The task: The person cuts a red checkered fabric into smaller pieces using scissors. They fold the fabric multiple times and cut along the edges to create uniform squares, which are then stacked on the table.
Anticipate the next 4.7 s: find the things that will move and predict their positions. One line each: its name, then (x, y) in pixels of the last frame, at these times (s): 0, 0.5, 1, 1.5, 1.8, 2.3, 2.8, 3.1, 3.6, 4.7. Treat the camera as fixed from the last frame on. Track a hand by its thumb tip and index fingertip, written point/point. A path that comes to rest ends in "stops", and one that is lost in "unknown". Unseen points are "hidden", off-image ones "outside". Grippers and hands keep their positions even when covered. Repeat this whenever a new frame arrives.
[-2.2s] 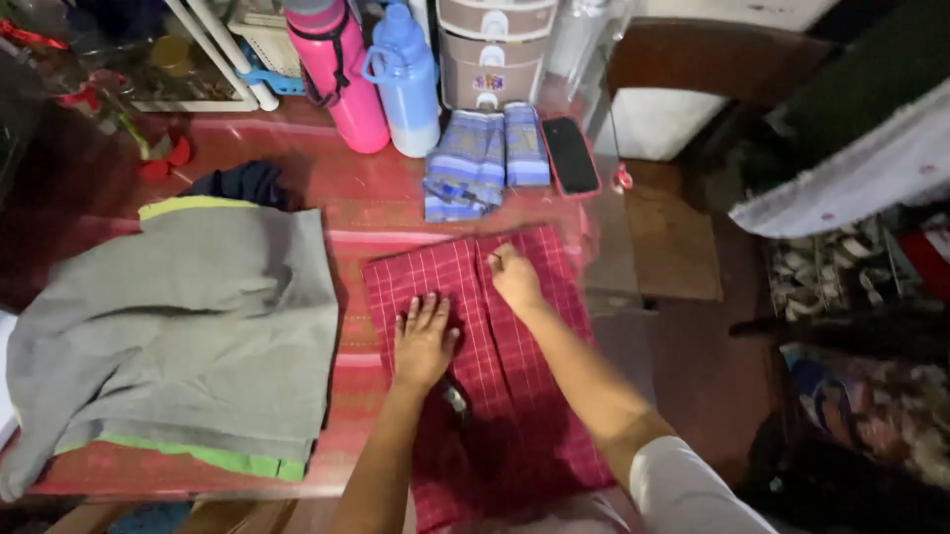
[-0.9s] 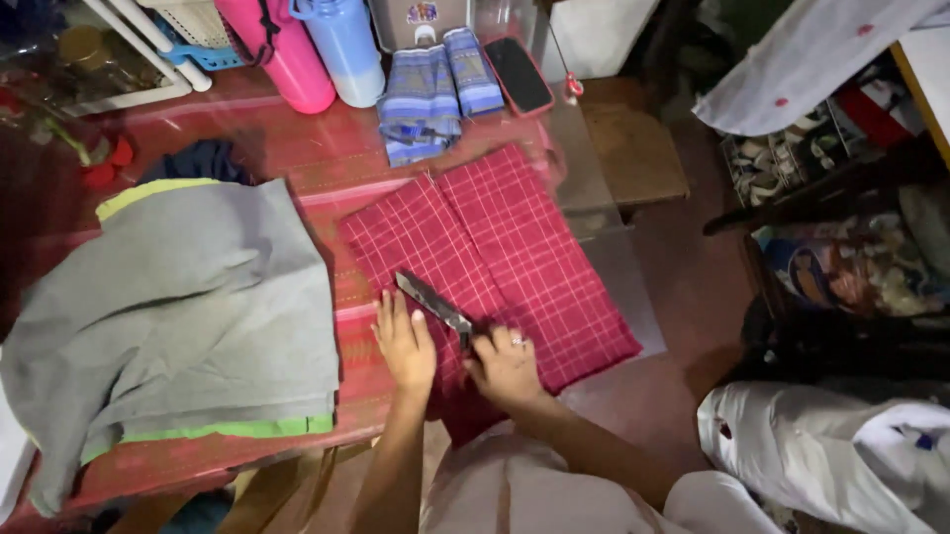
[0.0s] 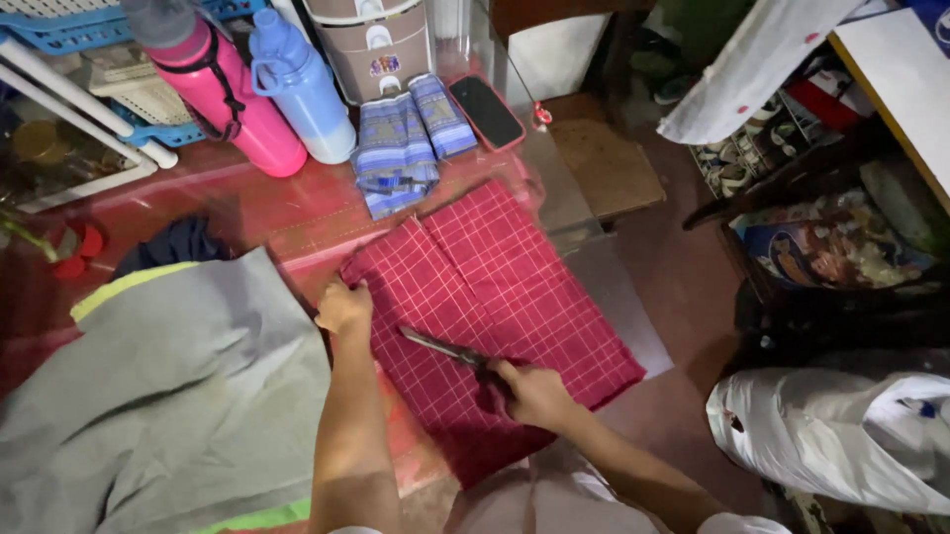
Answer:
scissors with pink and black handles: (472, 359) (535, 284) (544, 301) (541, 295) (541, 295) (541, 295) (541, 295) (541, 295) (542, 296) (587, 432)
red checkered fabric: (482, 323) (458, 322) (449, 313) (468, 314) (470, 323) (469, 320) (463, 318) (465, 319) (452, 322) (464, 317)
left hand: (362, 280)/(344, 285) (377, 260)/(337, 238) (483, 421)/(473, 384) (492, 490)/(496, 479) (501, 433)/(529, 427) (429, 445)/(413, 446) (416, 459)/(408, 450) (421, 461)/(400, 447) (524, 451)/(521, 404) (506, 423)/(500, 417)
right hand: (504, 399)/(490, 365) (545, 337)/(549, 307) (546, 351)/(557, 325) (497, 419)/(509, 405) (494, 414)/(507, 366) (501, 415)/(509, 388) (502, 424)/(516, 409) (508, 435)/(522, 421) (533, 356)/(555, 328) (596, 466)/(597, 475)

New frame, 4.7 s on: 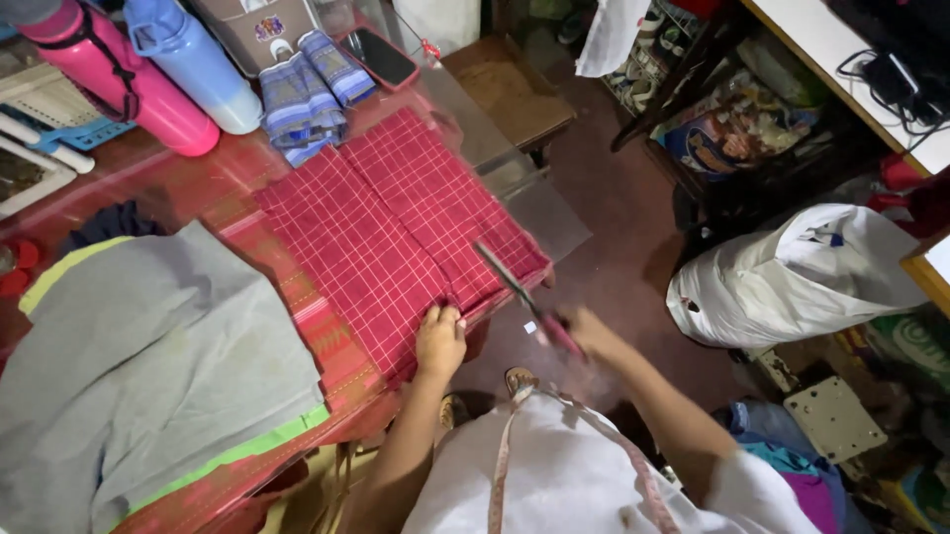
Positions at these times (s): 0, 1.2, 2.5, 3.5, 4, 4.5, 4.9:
scissors with pink and black handles: (530, 304) (505, 351) (501, 351) (485, 326) (484, 323) (470, 303) (465, 299)
right hand: (539, 324)/(545, 336) (500, 385)/(511, 390) (501, 393)/(515, 391) (485, 351)/(496, 353) (488, 360)/(502, 365) (477, 327)/(482, 336) (472, 329)/(475, 336)

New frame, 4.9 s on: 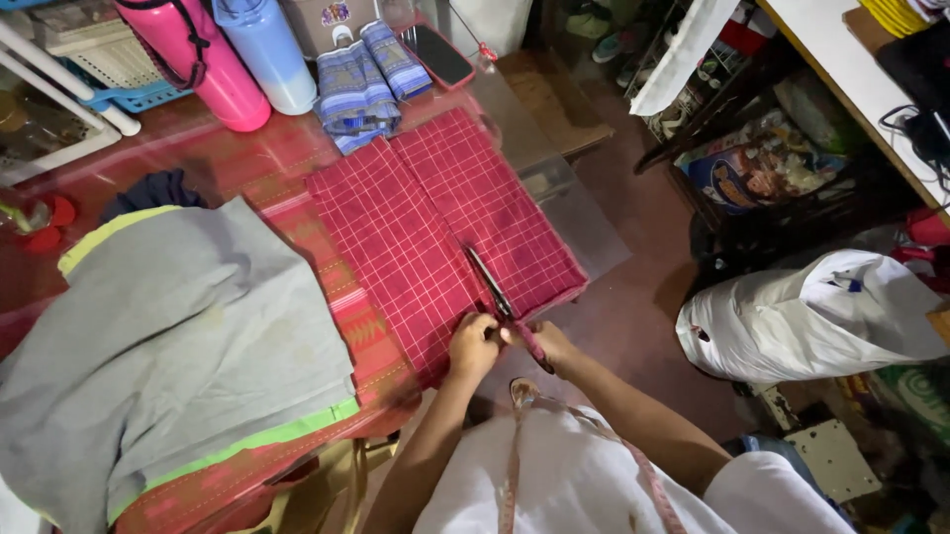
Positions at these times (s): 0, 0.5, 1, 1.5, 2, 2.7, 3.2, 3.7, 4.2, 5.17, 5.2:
scissors with pink and black handles: (505, 306) (498, 299) (486, 281) (485, 273) (473, 256) (450, 224) (459, 232) (442, 211) (448, 219) (428, 224) (425, 223)
red checkered fabric: (445, 240) (445, 239) (443, 238) (445, 237) (446, 237) (443, 236) (445, 237) (445, 241) (451, 248) (430, 256) (429, 256)
left hand: (505, 329)/(496, 324) (501, 330)/(497, 326) (497, 335)/(492, 324) (501, 335)/(495, 329) (507, 341)/(499, 332) (502, 339)/(495, 330) (503, 334)/(499, 329) (505, 335)/(502, 330) (396, 216)/(371, 198) (328, 234)/(312, 242) (326, 234)/(309, 242)
right hand: (512, 337)/(513, 344) (483, 320)/(492, 328) (484, 307)/(501, 320) (485, 293)/(496, 309) (469, 278)/(484, 294) (437, 243)/(469, 268) (457, 255)/(477, 271) (438, 227)/(465, 248) (442, 240)/(460, 252) (435, 241)/(450, 257) (431, 240)/(449, 260)

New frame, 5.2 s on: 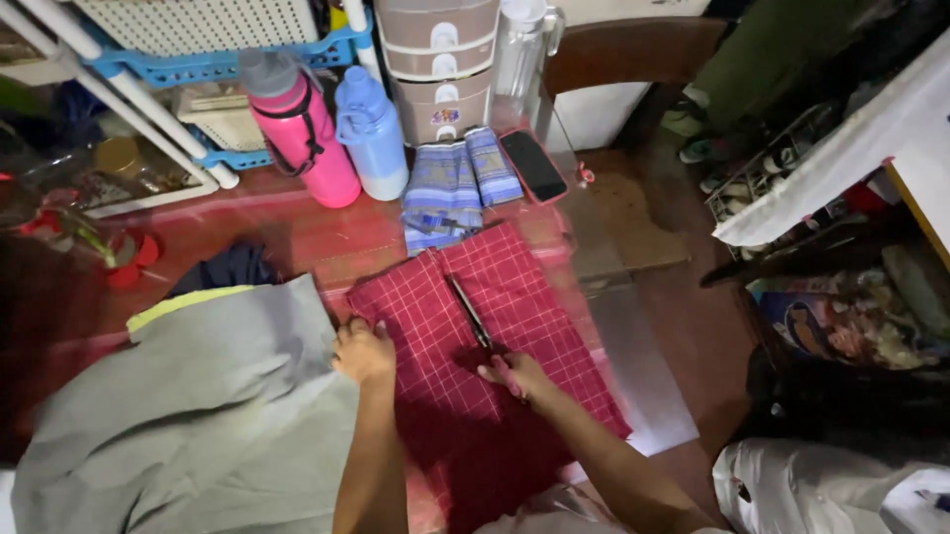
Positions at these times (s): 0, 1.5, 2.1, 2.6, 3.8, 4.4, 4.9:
scissors with pink and black handles: (482, 335) (475, 323) (458, 299) (458, 294) (609, 438) (669, 500) (646, 467)
left hand: (382, 324)/(363, 328) (433, 279)/(419, 258) (433, 292)/(414, 267) (433, 292)/(416, 266) (478, 314)/(454, 286) (593, 417)/(593, 418) (598, 420)/(592, 410)
right hand: (485, 357)/(497, 378) (477, 345)/(487, 348) (449, 317)/(470, 323) (454, 316)/(467, 327) (603, 465)/(604, 466) (697, 529)/outside (680, 479)/(664, 511)

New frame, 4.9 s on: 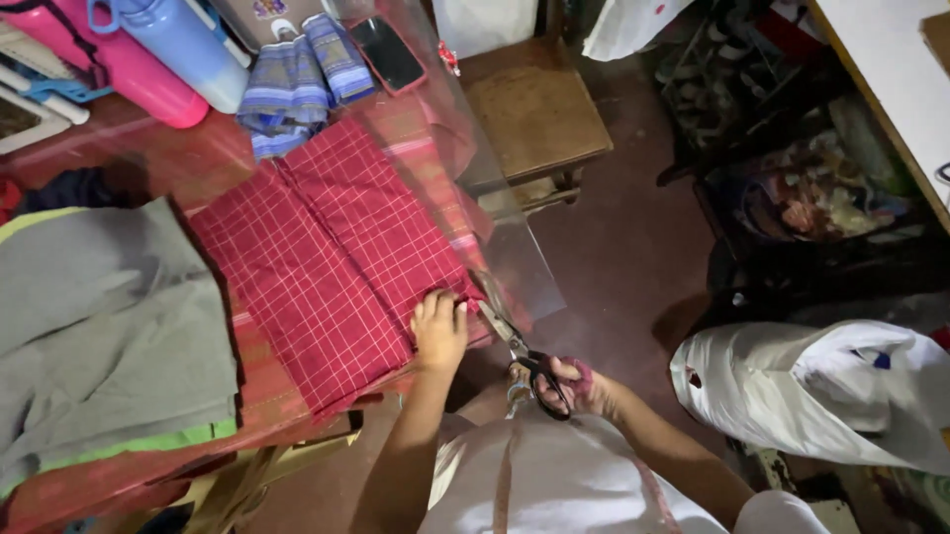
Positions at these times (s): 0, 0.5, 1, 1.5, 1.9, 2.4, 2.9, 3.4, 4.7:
scissors with pink and black handles: (518, 347) (511, 344) (516, 352) (511, 334) (518, 341) (512, 330) (513, 329) (508, 313) (510, 315)
red checkered fabric: (332, 260) (332, 260) (332, 260) (332, 260) (332, 260) (343, 269) (400, 245) (405, 252) (402, 245)
left hand: (464, 306)/(457, 297) (481, 313)/(469, 280) (489, 314)/(474, 280) (493, 321)/(480, 281) (487, 316)/(477, 287) (484, 315)/(483, 309) (498, 326)/(496, 322) (502, 325)/(498, 323) (485, 299)/(480, 281)
right hand: (550, 353)/(537, 386) (532, 361)/(524, 387) (532, 382)/(512, 366) (525, 351)/(535, 382) (526, 369)/(539, 382) (524, 337)/(527, 367) (526, 341)/(543, 365) (530, 310)/(523, 346) (520, 331)/(541, 362)

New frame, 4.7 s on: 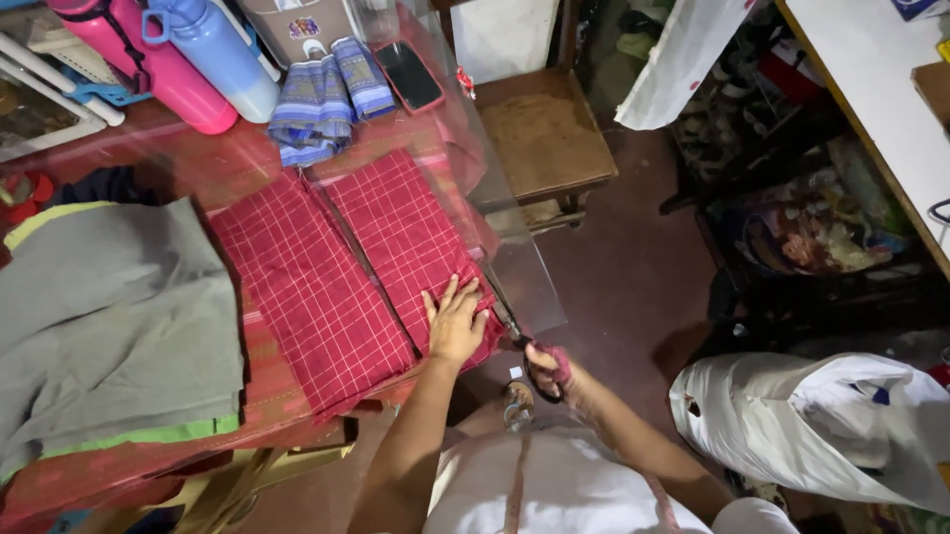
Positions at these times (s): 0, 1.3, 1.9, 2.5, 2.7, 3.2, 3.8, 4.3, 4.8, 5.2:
scissors with pink and black handles: (512, 328) (520, 332) (516, 335) (504, 316) (506, 315) (489, 301) (483, 290) (470, 252) (469, 255) (453, 235)
red checkered fabric: (411, 255) (427, 268) (425, 268) (422, 266) (422, 266) (422, 266) (414, 265) (404, 244) (409, 253) (406, 259)
left hand: (489, 312)/(484, 294) (502, 329)/(500, 325) (475, 298)/(471, 280) (484, 294)/(475, 264) (484, 293)/(476, 264) (443, 251)/(431, 225) (353, 192)/(339, 190) (426, 211)/(417, 187) (419, 184)/(387, 154) (407, 184)/(395, 173)
right hand: (522, 344)/(540, 375) (533, 338)/(546, 373) (545, 342)/(535, 376) (517, 324)/(518, 355) (512, 323)/(520, 348) (506, 312)/(505, 344) (499, 305)/(503, 329) (489, 246)/(481, 283) (489, 266)/(495, 293) (478, 231)/(469, 267)

